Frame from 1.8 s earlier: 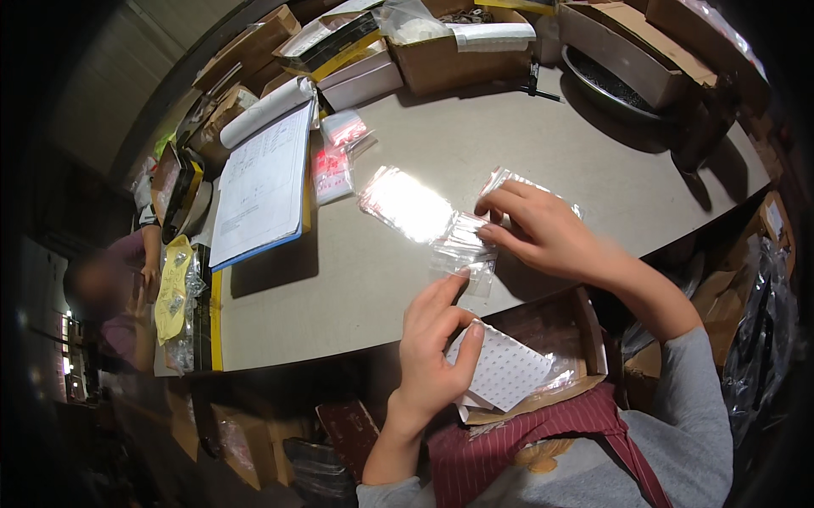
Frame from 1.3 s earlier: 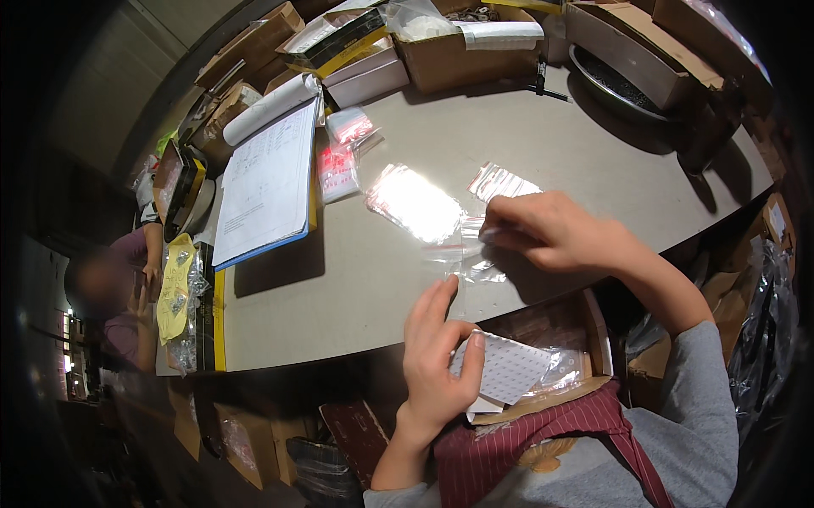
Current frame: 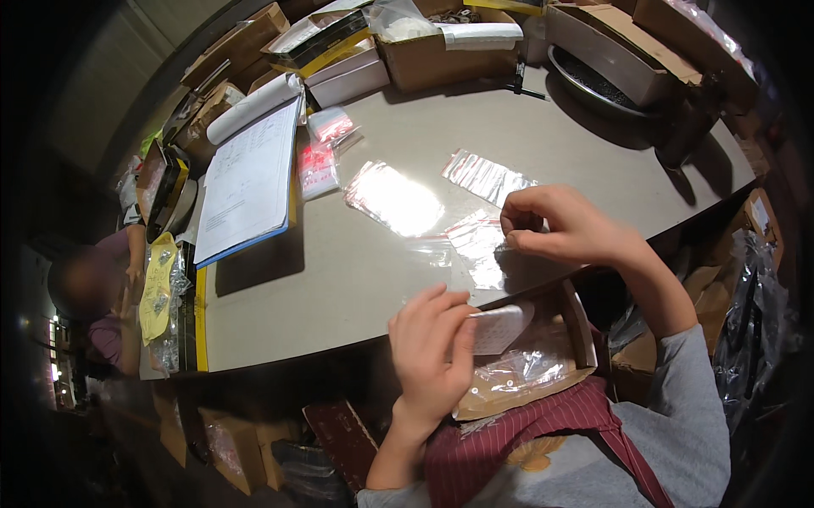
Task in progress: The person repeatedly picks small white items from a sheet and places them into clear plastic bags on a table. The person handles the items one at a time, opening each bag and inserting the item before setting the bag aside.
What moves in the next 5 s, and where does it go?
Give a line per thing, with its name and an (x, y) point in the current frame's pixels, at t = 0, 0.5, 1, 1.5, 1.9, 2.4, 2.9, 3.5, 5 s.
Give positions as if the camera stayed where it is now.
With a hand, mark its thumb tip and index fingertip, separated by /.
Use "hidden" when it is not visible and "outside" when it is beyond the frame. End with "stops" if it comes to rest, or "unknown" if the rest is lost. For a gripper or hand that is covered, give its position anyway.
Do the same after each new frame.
white sticker sheet: (493, 330) (512, 345) (492, 345) (521, 353) (518, 358) (505, 368) (478, 373) (462, 377) (475, 369)
clear zip bag: (480, 248) (476, 249) (491, 246) (493, 244) (510, 255) (550, 333) hidden hidden hidden
clear zip bag: (430, 267) (430, 267) (430, 267) (430, 267) (430, 267) (430, 267) (430, 267) (424, 267) (512, 292)
left hand: (470, 321)/(468, 313) (497, 326)/(496, 317) (452, 338)/(454, 326) (502, 302)/(498, 299) (498, 312)/(496, 307) (466, 340)/(469, 327) (453, 335)/(460, 323) (395, 345)/(411, 340) (416, 339)/(428, 337)
right hand: (518, 240)/(517, 235) (509, 251)/(507, 238) (502, 232)/(501, 210) (533, 276)/(517, 240) (561, 286)/(556, 275) (552, 343)/(551, 327) (492, 346)/(480, 329) (445, 264)/(445, 244) (522, 149)/(524, 150)

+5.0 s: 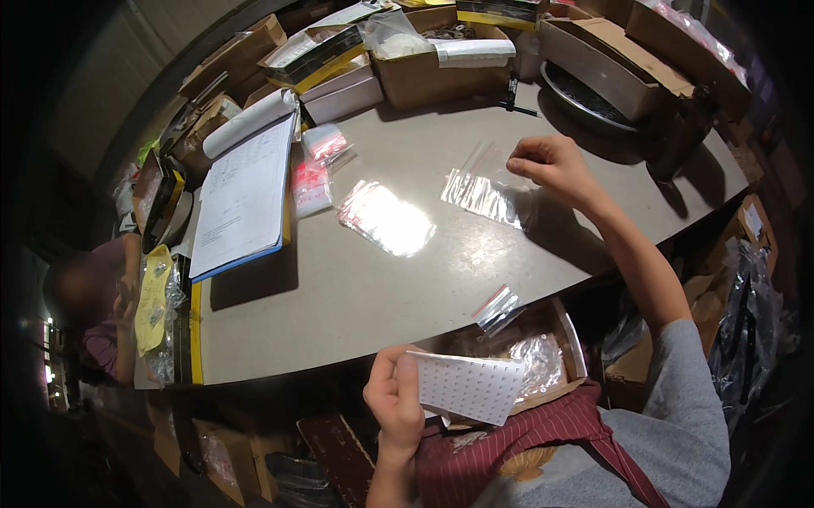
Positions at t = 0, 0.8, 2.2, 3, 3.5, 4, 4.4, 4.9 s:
white sticker sheet: (466, 386) (510, 364) (469, 389) (491, 381) (478, 359) (463, 365) (457, 369) (443, 366)
clear zip bag: (490, 171) (452, 233) (461, 265) (464, 281) (464, 281) (464, 281) (464, 281) (457, 276)
left hand: (406, 357)/(419, 355) (480, 319)/(475, 315) (415, 343)/(424, 339) (458, 334)/(458, 333) (452, 343)/(445, 330) (448, 354)/(442, 344) (438, 353)/(429, 344) (410, 360)/(401, 352)
right hand: (510, 168)/(513, 168) (467, 231)/(462, 218) (497, 236)/(493, 222) (550, 345)/(540, 325) (516, 334)/(500, 317) (503, 346)/(486, 324) (493, 354)/(478, 339) (479, 279)/(473, 254)

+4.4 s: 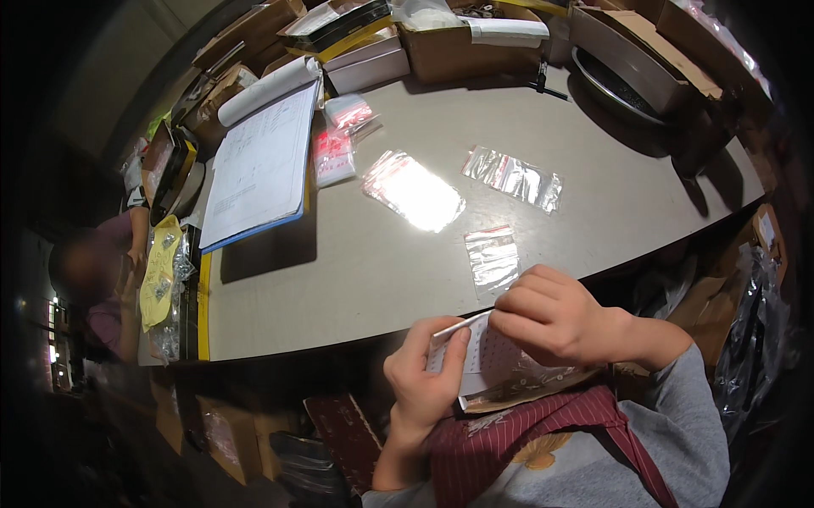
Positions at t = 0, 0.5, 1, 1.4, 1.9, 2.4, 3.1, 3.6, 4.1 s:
white sticker sheet: (481, 351) (467, 346) (472, 352) (486, 343) (539, 325) (512, 333) (478, 330) (485, 341) (498, 319)
small stack of clear zip bags: (513, 178) (513, 178) (516, 196) (505, 227) (516, 214) (488, 225) (485, 228) (485, 228) (479, 229)
clear zip bag: hidden hidden hidden hidden (513, 173) (542, 223) (553, 325) hidden hidden
left hand: (462, 332)/(453, 323) (432, 338)/(424, 330) (440, 342)/(429, 332) (457, 335)/(448, 328) (532, 316)/(529, 300) (491, 317)/(482, 307) (441, 331)/(434, 316) (463, 325)/(449, 317) (470, 318)/(460, 309)
right hand: (518, 336)/(506, 320) (507, 258)/(501, 232) (546, 241)/(552, 214) (524, 217)/(518, 203) (519, 147)/(528, 141) (568, 199)/(564, 183) (557, 304)/(546, 275) (531, 309)/(526, 292) (507, 244)/(503, 231)

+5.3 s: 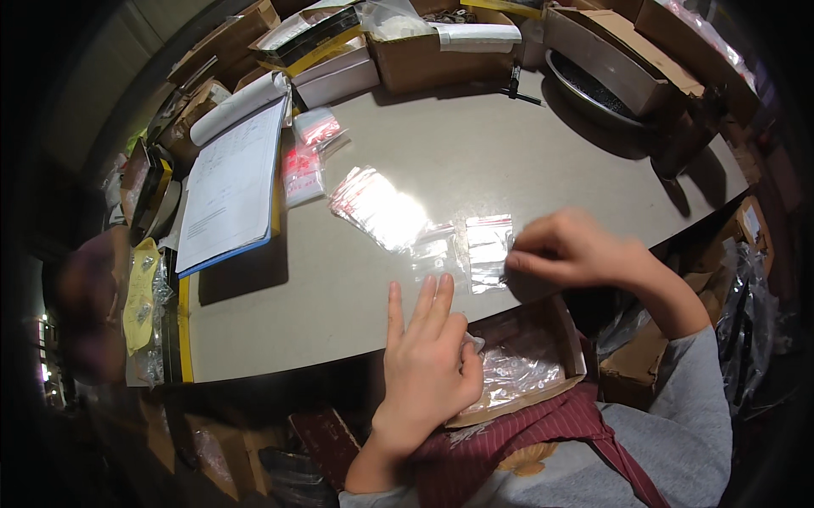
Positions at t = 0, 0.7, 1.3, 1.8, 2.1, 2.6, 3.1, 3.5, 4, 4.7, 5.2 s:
white sticker sheet: (473, 345) (492, 374) (506, 384) (479, 368) (481, 376) (469, 362) (433, 371) (458, 355) (490, 366) (490, 355) (466, 348)
small stack of clear zip bags: (488, 251) (523, 257) (521, 260) (510, 232) (510, 232) (500, 231) (520, 288) hidden hidden hidden hidden
clear zip bag: (436, 257) (490, 288) (513, 339) hidden hidden hidden hidden hidden hidden hidden hidden
large stack of clear zip bags: (378, 208) (378, 208) (378, 208) (378, 208) (378, 208) (378, 208) (378, 208) (378, 208) (378, 208) (378, 205) (447, 226)
left hand: (463, 345)/(456, 332) (495, 377)/(497, 355) (495, 386)/(487, 375) (449, 371)/(442, 358) (448, 364)/(435, 360) (431, 354)/(422, 351) (383, 367)/(375, 361) (425, 356)/(416, 346) (451, 358)/(444, 369) (454, 345)/(451, 340) (423, 338)/(421, 329)
right hand: (521, 266)/(516, 253) (531, 247)/(532, 218) (557, 278)/(534, 258) (553, 343)/(537, 318) (529, 339)/(524, 320) (518, 239)/(521, 229) (539, 300)/(528, 268) (498, 353)/(474, 303) (509, 345)/(497, 326) (449, 260)/(418, 225) (475, 292)/(465, 237)

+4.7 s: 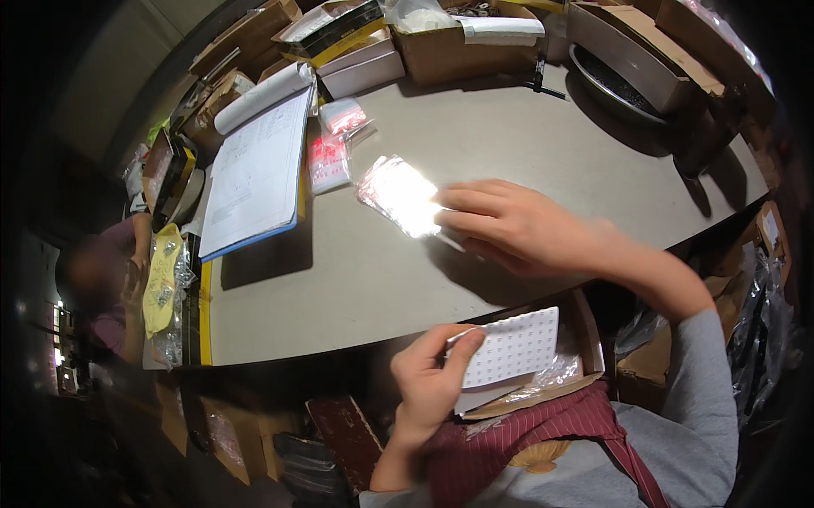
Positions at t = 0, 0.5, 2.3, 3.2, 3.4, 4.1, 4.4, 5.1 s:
white sticker sheet: (509, 347) (486, 338) (488, 319) (529, 346) (528, 344) (524, 354) (527, 378) (530, 373)
large stack of clear zip bags: (402, 196) (470, 217) stops
clear zip bag: hidden (485, 194) (492, 201) (516, 271) (522, 280) (520, 266) (492, 274) (519, 261)
left hand: (474, 335)/(471, 331) (444, 327)/(442, 318) (452, 300)/(449, 298) (511, 350)/(509, 342) (514, 350)/(510, 342) (505, 356)/(499, 350) (505, 367)/(497, 363) (505, 366)/(499, 359)
right hand: (472, 251)/(441, 215) (496, 283)/(487, 229) (508, 191)/(513, 184) (527, 248)/(548, 239) (543, 246)/(545, 236) (544, 268)/(543, 240) (531, 298)/(536, 267) (544, 253)/(494, 222)

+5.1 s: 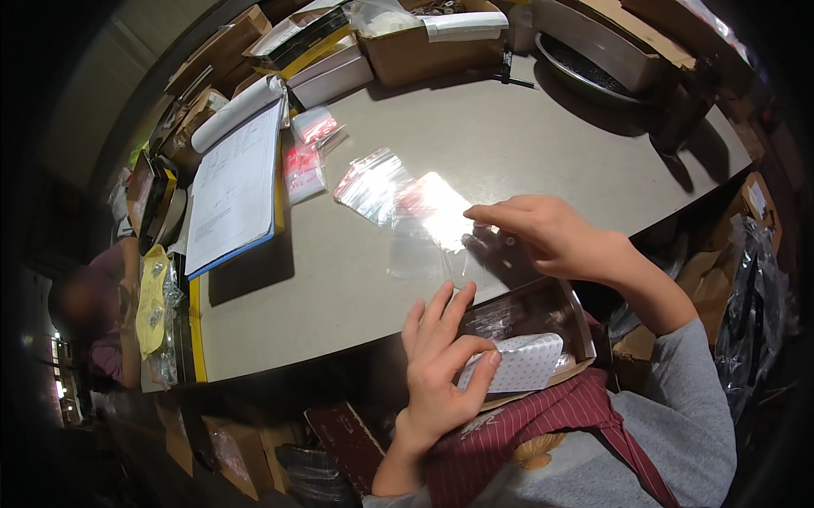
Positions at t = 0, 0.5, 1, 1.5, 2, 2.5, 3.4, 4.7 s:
white sticker sheet: (519, 363) (503, 345) (501, 345) (487, 341) (489, 342) (503, 343) (523, 337) (492, 344)
clear zip bag: (499, 251) (544, 307) hidden hidden hidden hidden hidden hidden
clear zip bag: (458, 257) (477, 257) (477, 257) (477, 257) (477, 257) (477, 257) (502, 260) (549, 338)
left hand: (493, 358)/(486, 351) (470, 334)/(465, 329) (469, 330)/(463, 329) (464, 326)/(459, 327) (463, 323)/(460, 323) (474, 328)/(470, 328) (504, 342)/(497, 347) (458, 327)/(455, 330)
right hand: (523, 241)/(469, 214) (568, 305)/(530, 279) (555, 320)/(536, 297) (541, 322)/(532, 302) (541, 316)/(529, 295) (552, 329)/(549, 317) (508, 240)/(520, 219) (541, 317)/(535, 299)

